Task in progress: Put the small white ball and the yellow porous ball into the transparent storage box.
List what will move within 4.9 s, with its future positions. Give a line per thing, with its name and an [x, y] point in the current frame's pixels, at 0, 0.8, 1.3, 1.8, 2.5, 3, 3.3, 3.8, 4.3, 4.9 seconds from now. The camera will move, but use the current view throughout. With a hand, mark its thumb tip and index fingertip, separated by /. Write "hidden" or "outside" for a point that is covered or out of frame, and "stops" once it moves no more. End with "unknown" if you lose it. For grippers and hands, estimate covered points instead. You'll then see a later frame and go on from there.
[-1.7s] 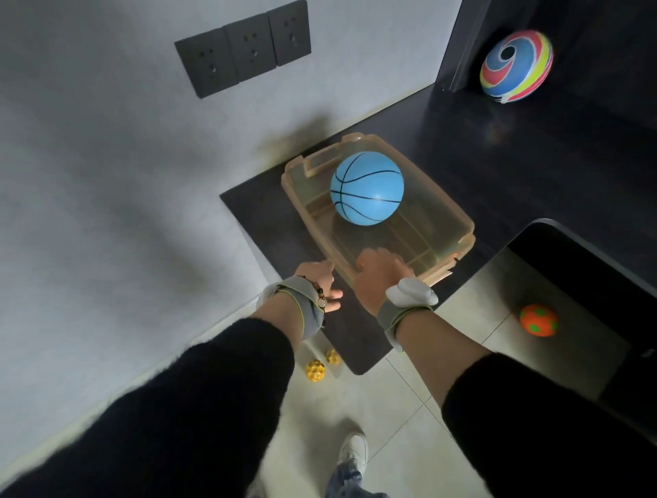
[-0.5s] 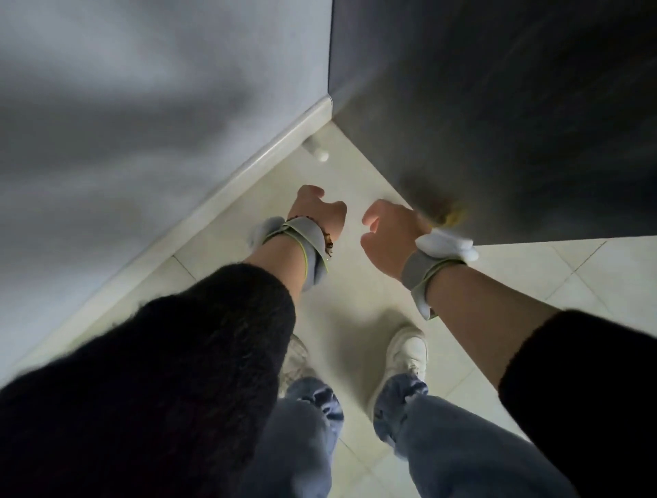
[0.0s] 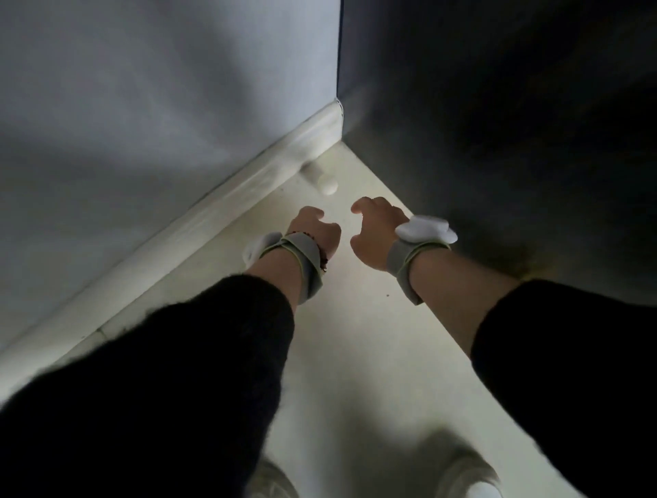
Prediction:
small white ball: [327, 186] [327, 186] [398, 257] [402, 280] [408, 320] hidden hidden hidden hidden hidden
yellow porous ball: [487, 317] [487, 317] [487, 317] [487, 317] [459, 311] hidden hidden hidden hidden hidden
left hand: [332, 229]/[321, 215] [348, 280]/[343, 236] [372, 283]/[373, 249] [373, 294]/[375, 279] [402, 315]/[392, 291] unknown
right hand: [360, 236]/[352, 212] [368, 277]/[360, 255] [404, 279]/[399, 245] [431, 305]/[427, 282] [440, 335]/[469, 291] unknown

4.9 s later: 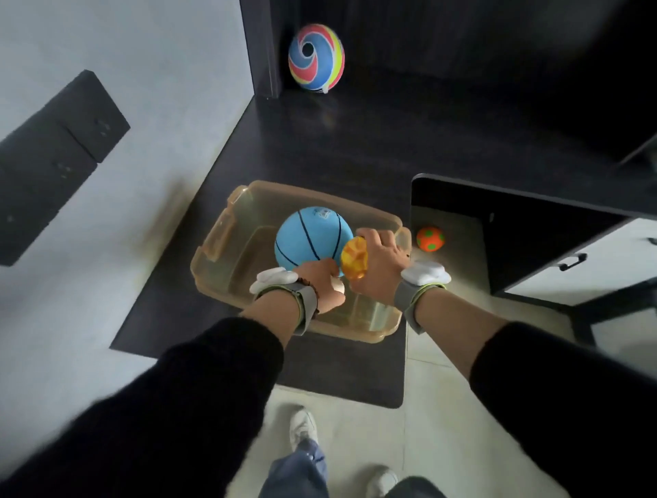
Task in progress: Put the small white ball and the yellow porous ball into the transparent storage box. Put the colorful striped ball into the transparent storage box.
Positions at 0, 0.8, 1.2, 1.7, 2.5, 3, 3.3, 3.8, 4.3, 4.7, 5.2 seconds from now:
transparent storage box: [298, 262] [298, 262] [294, 261] [427, 212] [594, 141] [601, 115] [604, 104] [596, 101] [600, 101] [593, 90] [593, 90]
blue basketball: [313, 241] [313, 241] [313, 241] [391, 205] [601, 130] [593, 97] [590, 87] [587, 72] [590, 94] stops
small white ball: [337, 284] [355, 324] hidden hidden hidden [532, 152] [540, 131] [540, 111] [538, 107] [538, 107] hidden
yellow porous ball: [358, 259] [365, 286] [365, 286] [471, 263] [595, 176] [580, 146] [589, 125] [579, 128] stops
left hand: [339, 283]/[335, 271] [360, 304]/[347, 297] [376, 297]/[359, 302] [444, 266]/[419, 245] [562, 167]/[545, 162] [572, 129]/[557, 128] [586, 110]/[571, 103] [566, 112]/[557, 107] [577, 112]/[563, 107] [560, 91]/[560, 95] [450, 56]/[440, 67]
right hand: [348, 283]/[358, 232] [397, 283]/[392, 241] [382, 298]/[380, 297] [481, 275]/[476, 270] [622, 171]/[616, 180] [614, 144]/[606, 149] [620, 123]/[611, 130] [606, 125]/[599, 134] [614, 117]/[611, 126] [572, 103]/[569, 107] [470, 56]/[470, 60]

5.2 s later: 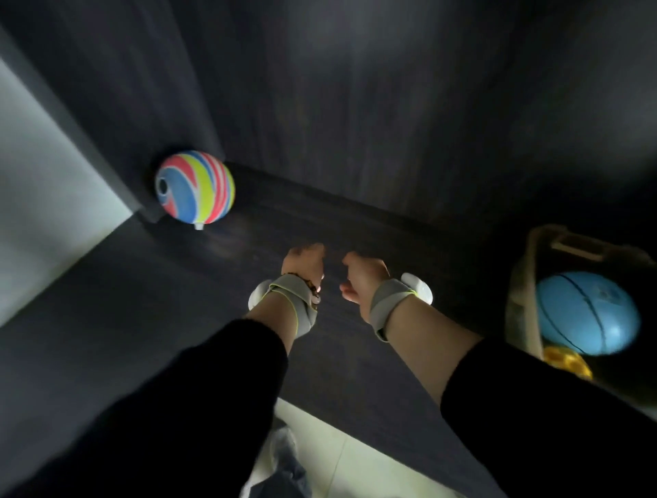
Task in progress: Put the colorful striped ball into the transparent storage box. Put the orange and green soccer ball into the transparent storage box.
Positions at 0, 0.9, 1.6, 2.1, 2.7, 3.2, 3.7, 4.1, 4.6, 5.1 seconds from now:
colorful striped ball: [194, 188] [207, 189] [249, 200] [435, 210] outside outside stops
left hand: [321, 250]/[320, 253] [172, 197]/[178, 205] [193, 176]/[205, 198] [409, 172]/[400, 198] outside outside outside/[646, 344] outside/[566, 464] outside outside
right hand: [347, 258]/[344, 266] [177, 179]/[198, 150] [237, 162]/[258, 156] [477, 179]/[495, 177] outside outside outside [600, 488]/[593, 474] outside outside

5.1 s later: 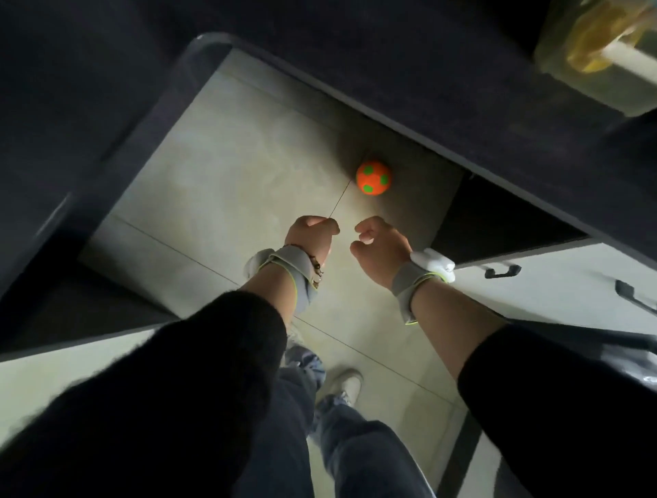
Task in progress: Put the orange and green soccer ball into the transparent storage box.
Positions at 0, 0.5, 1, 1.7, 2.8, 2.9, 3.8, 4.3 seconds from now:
orange and green soccer ball: [374, 178] [374, 178] [374, 178] [364, 207] [377, 277] [432, 283] hidden outside
left hand: [335, 228]/[336, 227] [311, 231]/[310, 233] [347, 202]/[346, 205] [353, 194]/[353, 204] [344, 236]/[322, 256] [382, 226]/[348, 242] outside outside
right hand: [355, 241]/[353, 229] [332, 234]/[334, 225] [361, 201]/[369, 186] [374, 191]/[382, 190] [398, 235]/[395, 238] [454, 230]/[442, 232] outside outside

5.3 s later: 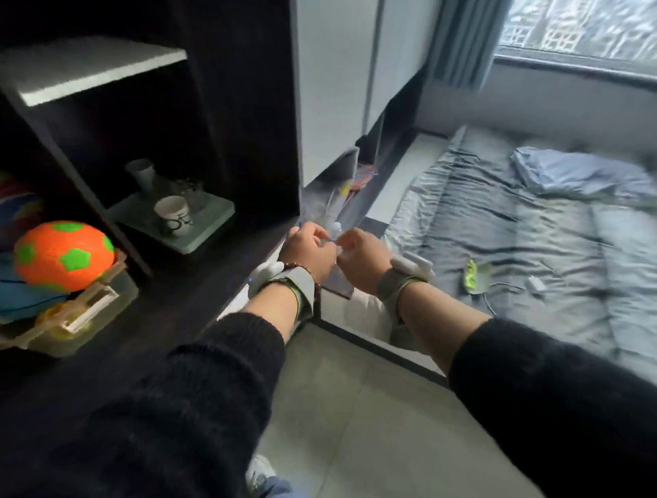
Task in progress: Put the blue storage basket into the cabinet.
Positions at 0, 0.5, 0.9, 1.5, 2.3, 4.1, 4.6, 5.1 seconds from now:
left hand: [325, 245]/[327, 239] [608, 263]/[606, 258] outside outside outside outside outside outside
right hand: [338, 252]/[336, 248] [642, 282]/[636, 273] outside outside outside outside outside outside

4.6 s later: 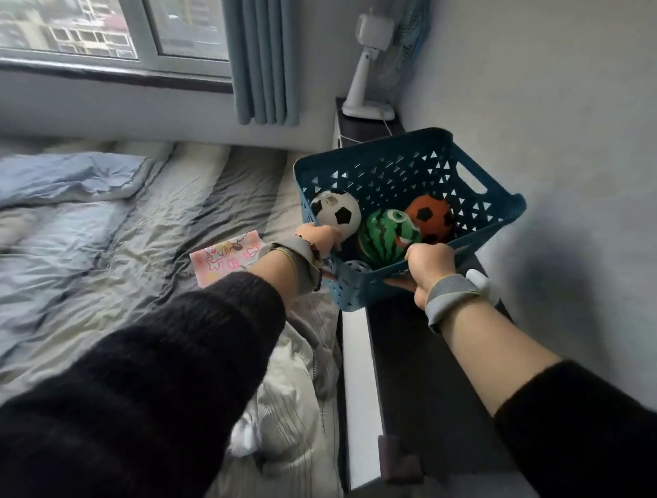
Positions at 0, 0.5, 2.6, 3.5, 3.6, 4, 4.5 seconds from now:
blue storage basket: [400, 216] [62, 249] hidden hidden hidden hidden hidden
left hand: [333, 252]/[339, 238] outside unknown
right hand: [409, 257]/[407, 253] [98, 314]/[117, 301] unknown

